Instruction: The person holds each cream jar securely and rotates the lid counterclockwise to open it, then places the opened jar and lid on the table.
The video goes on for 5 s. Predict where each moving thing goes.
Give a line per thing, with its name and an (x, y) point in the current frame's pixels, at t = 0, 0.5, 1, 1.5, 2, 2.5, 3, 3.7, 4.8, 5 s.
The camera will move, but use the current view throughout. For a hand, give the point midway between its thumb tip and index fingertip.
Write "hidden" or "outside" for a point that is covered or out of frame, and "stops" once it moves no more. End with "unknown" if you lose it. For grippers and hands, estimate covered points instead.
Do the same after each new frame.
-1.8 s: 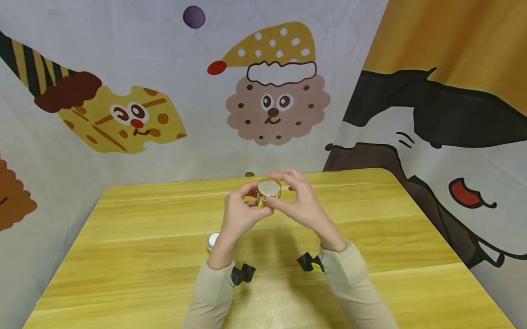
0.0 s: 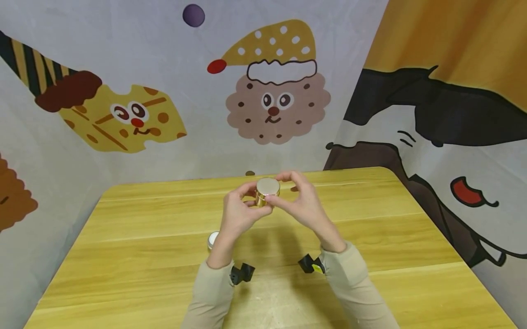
gold jar lid with white inside: (268, 187) (268, 187) (267, 188) (268, 187) (269, 188) (269, 189) (269, 188) (270, 188) (283, 187) (286, 188)
right hand: (272, 189) (272, 187) (270, 188) (270, 190) (270, 188) (270, 187) (268, 191) (270, 189) (283, 188) (285, 190)

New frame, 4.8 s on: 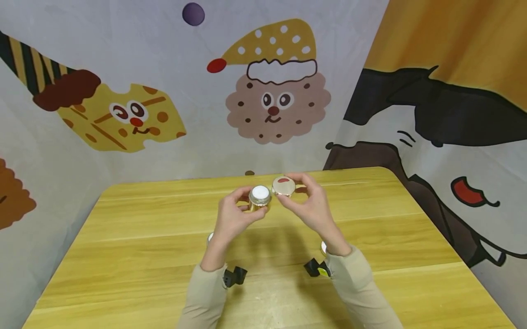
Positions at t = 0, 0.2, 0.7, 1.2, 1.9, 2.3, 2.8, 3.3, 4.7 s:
gold jar lid with white inside: (283, 186) (286, 188) (296, 195) (303, 203) (308, 207) (310, 208) (307, 212) (307, 212) (302, 236)
left hand: (264, 200) (261, 201) (255, 204) (254, 206) stops
right hand: (283, 188) (285, 190) (295, 198) (302, 205) (308, 207) (311, 211) (305, 213) (306, 214) (299, 240)

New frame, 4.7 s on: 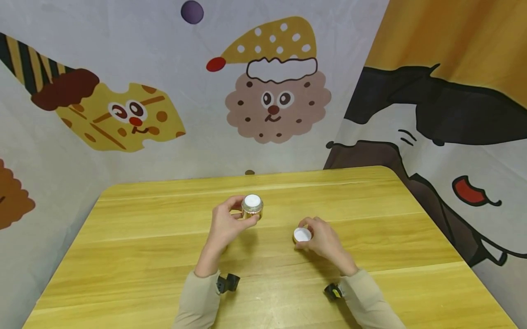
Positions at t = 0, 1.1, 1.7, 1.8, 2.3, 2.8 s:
gold cream jar: (252, 206) (251, 210) (253, 222) (253, 223) (252, 228) (251, 231)
left hand: (254, 209) (253, 213) (255, 227) (255, 229) (255, 232) (254, 235)

